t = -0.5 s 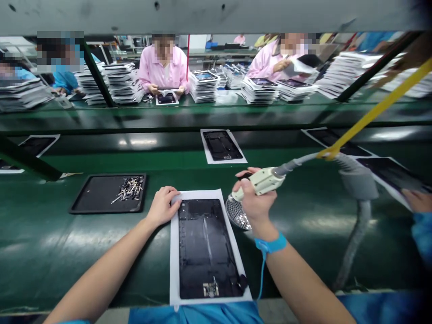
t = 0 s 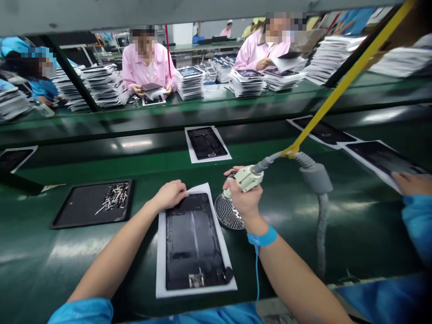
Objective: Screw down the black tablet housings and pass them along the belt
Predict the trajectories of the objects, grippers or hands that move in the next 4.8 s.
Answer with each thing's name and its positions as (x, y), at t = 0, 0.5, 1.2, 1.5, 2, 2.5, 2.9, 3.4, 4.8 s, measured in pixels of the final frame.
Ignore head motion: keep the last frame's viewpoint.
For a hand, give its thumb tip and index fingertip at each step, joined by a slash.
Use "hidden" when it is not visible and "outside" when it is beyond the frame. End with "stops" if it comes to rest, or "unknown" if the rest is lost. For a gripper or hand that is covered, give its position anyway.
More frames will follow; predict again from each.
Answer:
white electric screwdriver: (247, 178) (247, 178) (248, 178) (248, 178) (236, 200) (208, 223) (207, 219) (245, 190) (241, 188)
black tablet housing on white sheet: (193, 240) (189, 211) (190, 212) (190, 212) (191, 212) (188, 211) (185, 209) (185, 208) (117, 156)
left hand: (186, 192)/(183, 195) (182, 175)/(180, 179) (182, 175)/(181, 179) (182, 175)/(181, 179) (183, 175)/(182, 179) (183, 176)/(182, 179) (173, 187)/(166, 189) (159, 216)/(157, 220) (167, 165)/(171, 165)
right hand: (226, 178)/(233, 171) (226, 178)/(232, 171) (226, 177)/(233, 171) (227, 177)/(234, 171) (215, 202)/(219, 190) (188, 233)/(188, 216) (188, 228)/(189, 214) (223, 189)/(227, 183) (221, 188)/(224, 183)

